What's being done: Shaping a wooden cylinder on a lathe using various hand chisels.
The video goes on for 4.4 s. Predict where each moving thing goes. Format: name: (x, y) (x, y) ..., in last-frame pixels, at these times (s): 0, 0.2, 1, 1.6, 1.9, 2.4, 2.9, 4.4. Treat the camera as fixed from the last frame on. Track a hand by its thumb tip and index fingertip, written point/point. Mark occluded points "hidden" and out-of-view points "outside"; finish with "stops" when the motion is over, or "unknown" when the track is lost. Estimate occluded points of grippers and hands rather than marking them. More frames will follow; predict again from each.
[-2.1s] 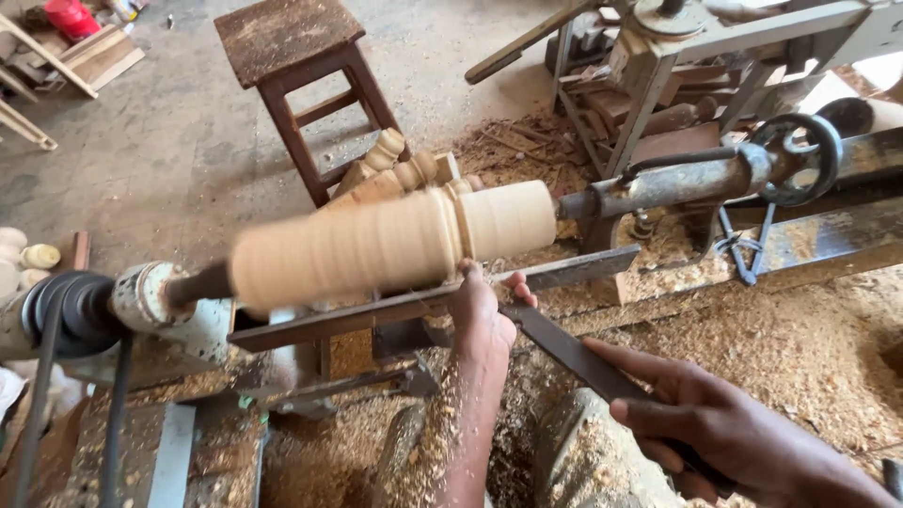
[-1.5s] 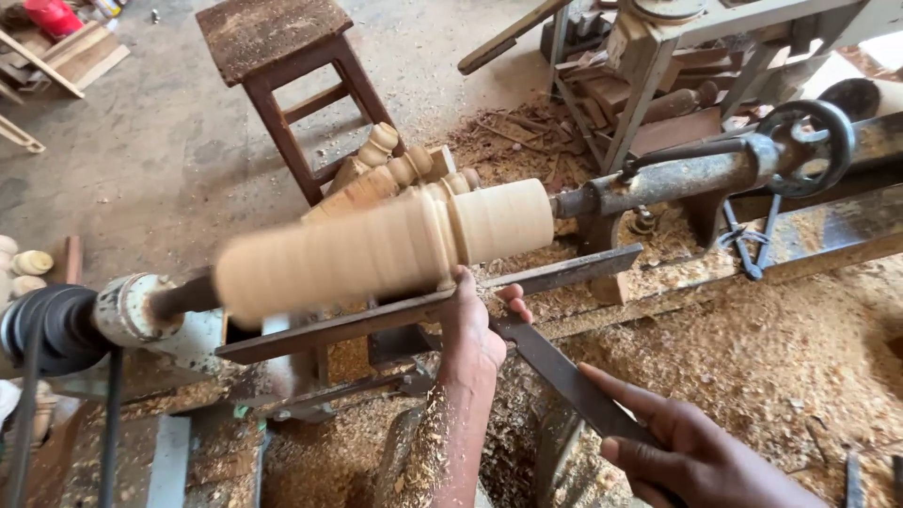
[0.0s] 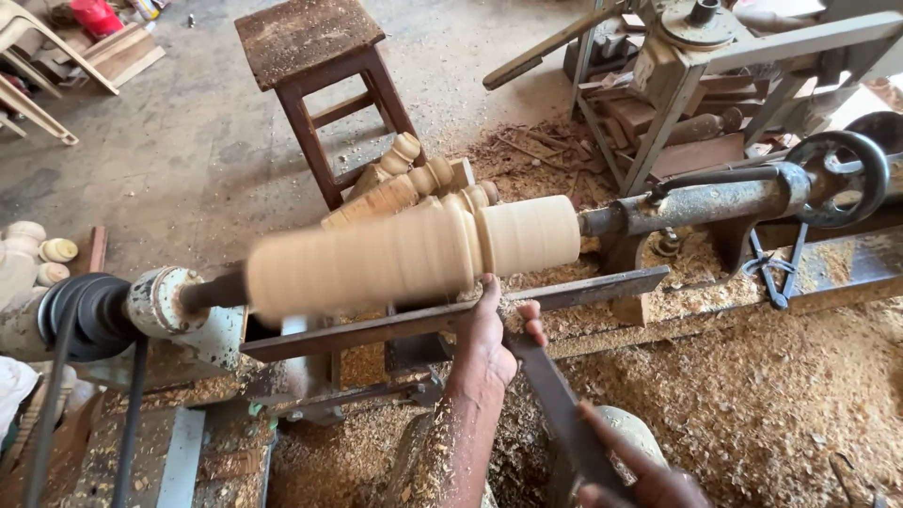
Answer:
long flat dark steel chisel: (560, 405) (603, 387) (533, 427) (531, 426) (533, 419) (578, 408) (567, 416) (575, 404)
left hand: (489, 275)/(499, 283) (485, 275)/(506, 284) (510, 284)/(518, 284) (501, 281)/(514, 289) (498, 277)/(514, 293) (476, 279)/(505, 292) stops
right hand: (588, 484)/(593, 413) (650, 454)/(624, 395) (537, 500)/(569, 425) (525, 499)/(557, 422) (527, 488)/(562, 419) (603, 476)/(606, 412) (576, 478)/(590, 408) (591, 458)/(599, 399)

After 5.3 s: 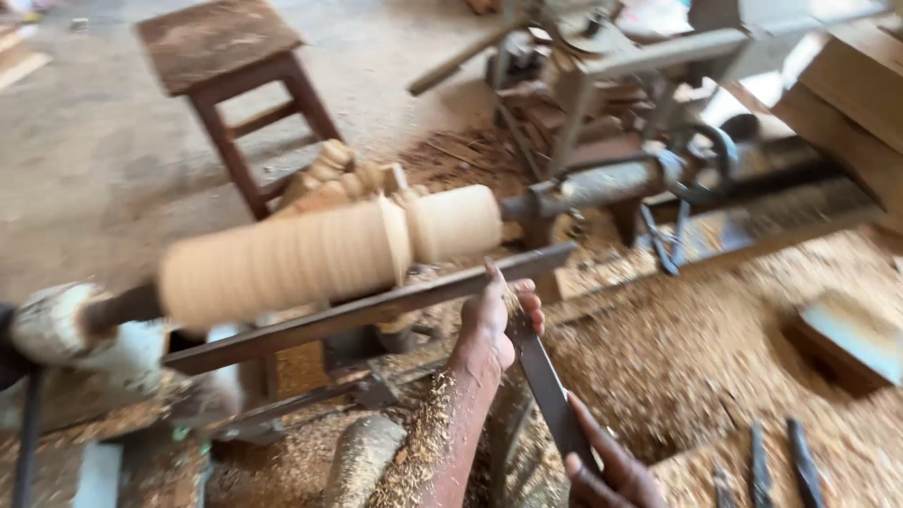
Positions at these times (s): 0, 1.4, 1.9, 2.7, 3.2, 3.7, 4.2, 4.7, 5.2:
long flat dark steel chisel: (547, 392) (601, 382) (570, 389) (590, 378) (560, 382) (616, 376) (601, 367) (592, 369) (575, 370)
left hand: (491, 268)/(531, 292) (514, 257)/(535, 275) (520, 255)/(525, 273) (502, 259)/(522, 274) (519, 257)/(523, 271) (512, 263)/(527, 276) (504, 258)/(517, 271) (504, 258)/(517, 270) (512, 258)/(518, 272)
right hand: (569, 452)/(567, 400) (618, 420)/(606, 386) (588, 434)/(588, 392) (612, 416)/(599, 383) (573, 431)/(577, 384) (641, 414)/(622, 378) (631, 404)/(610, 374) (624, 411)/(608, 376) (606, 419)/(600, 377)

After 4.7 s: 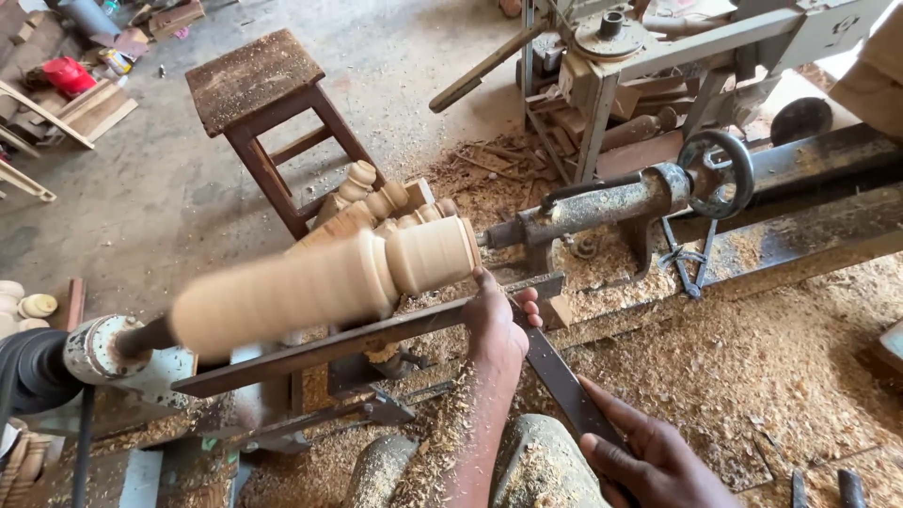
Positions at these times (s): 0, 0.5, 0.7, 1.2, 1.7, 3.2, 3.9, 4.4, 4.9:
long flat dark steel chisel: (563, 387) (545, 388) (568, 387) (585, 378) (576, 370) (564, 381) (558, 381) (565, 390) (581, 375)
right hand: (586, 437)/(579, 395) (567, 446)/(572, 396) (590, 433)/(582, 388) (616, 419)/(598, 379) (615, 417)/(600, 378) (601, 439)/(597, 386) (573, 417)/(563, 378) (588, 445)/(585, 395) (619, 417)/(594, 376)

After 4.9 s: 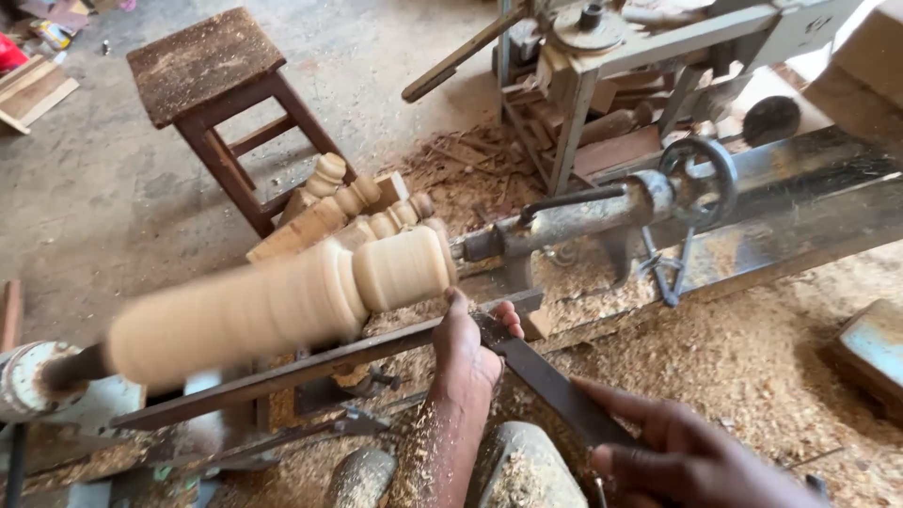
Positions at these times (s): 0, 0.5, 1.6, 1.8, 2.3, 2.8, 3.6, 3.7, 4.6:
long flat dark steel chisel: (564, 398) (516, 409) (564, 407) (547, 413) (573, 395) (540, 405) (549, 398) (522, 398) (536, 407)
left hand: (451, 288)/(470, 294) (469, 284)/(490, 300) (444, 291)/(481, 302) (449, 288)/(488, 303) (447, 293)/(488, 299) (453, 282)/(491, 299) (444, 291)/(487, 298) (447, 285)/(487, 299) (443, 291)/(490, 308)
right hand: (605, 453)/(578, 401) (564, 462)/(562, 417) (594, 471)/(570, 411) (577, 476)/(567, 415) (620, 453)/(591, 405) (572, 475)/(569, 411) (587, 465)/(556, 407) (519, 417)/(514, 406) (568, 482)/(566, 419)

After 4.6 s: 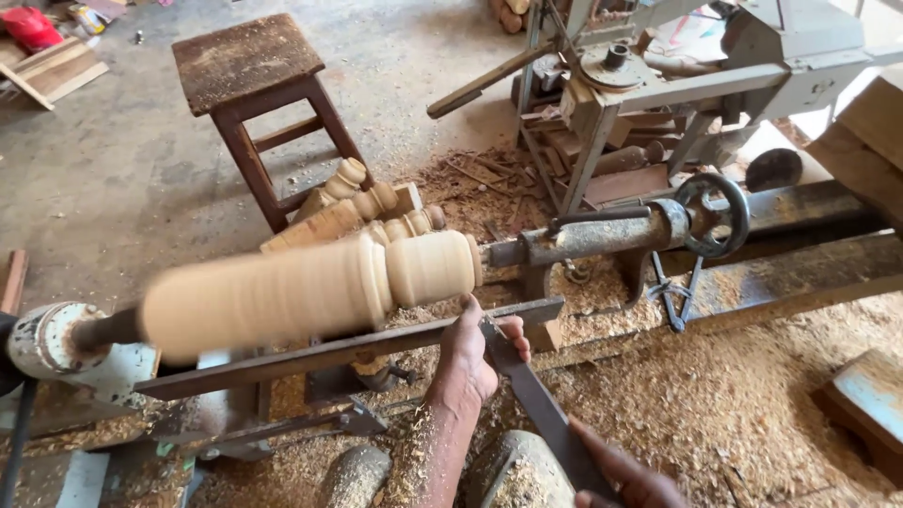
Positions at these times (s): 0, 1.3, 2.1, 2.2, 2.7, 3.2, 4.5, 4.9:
long flat dark steel chisel: (545, 412) (511, 417) (551, 433) (549, 432) (535, 421) (520, 423) (536, 411) (528, 405)
left hand: (463, 294)/(507, 313) (463, 281)/(504, 315) (455, 285)/(495, 307) (453, 285)/(488, 302) (454, 282)/(477, 293) (470, 281)/(483, 294) (455, 278)/(485, 295) (473, 277)/(499, 297)
right hand: (573, 487)/(572, 428) (519, 487)/(542, 436) (566, 495)/(562, 427) (562, 489)/(561, 424) (537, 473)/(540, 420) (520, 486)/(538, 423) (548, 468)/(548, 416) (545, 458)/(558, 393)

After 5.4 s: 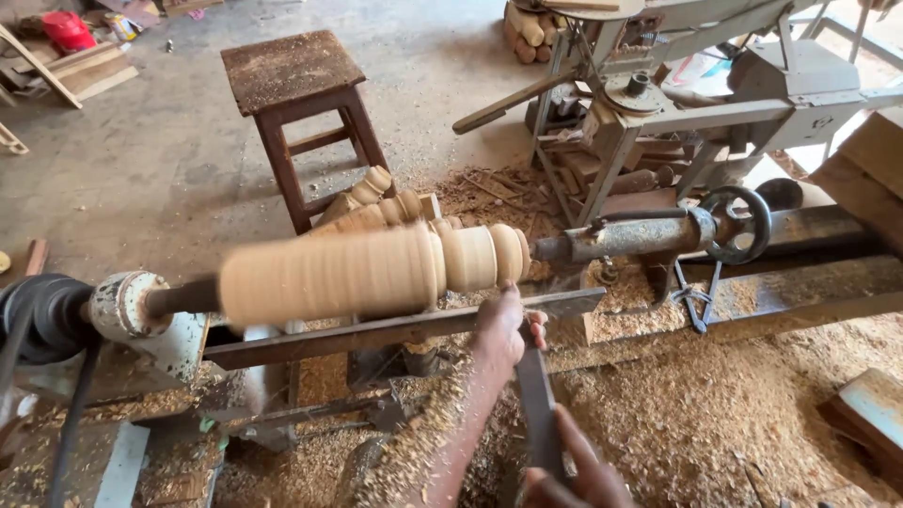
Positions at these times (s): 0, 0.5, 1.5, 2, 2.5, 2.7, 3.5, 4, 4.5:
long flat dark steel chisel: (538, 404) (549, 397) (562, 398) (533, 401) (570, 400) (569, 402) (567, 403) (555, 405) (541, 405)
left hand: (502, 282)/(515, 292) (485, 277)/(512, 301) (485, 279)/(507, 292) (499, 283)/(515, 301) (482, 281)/(506, 297) (483, 284)/(507, 303) (482, 286)/(504, 301) (486, 283)/(505, 302) (481, 289)/(494, 305)
right hand: (534, 467)/(558, 408) (562, 467)/(572, 421) (582, 453)/(583, 410) (540, 469)/(562, 411) (595, 439)/(588, 398) (594, 447)/(586, 406) (591, 454)/(579, 413) (582, 467)/(578, 411) (574, 481)/(573, 424)

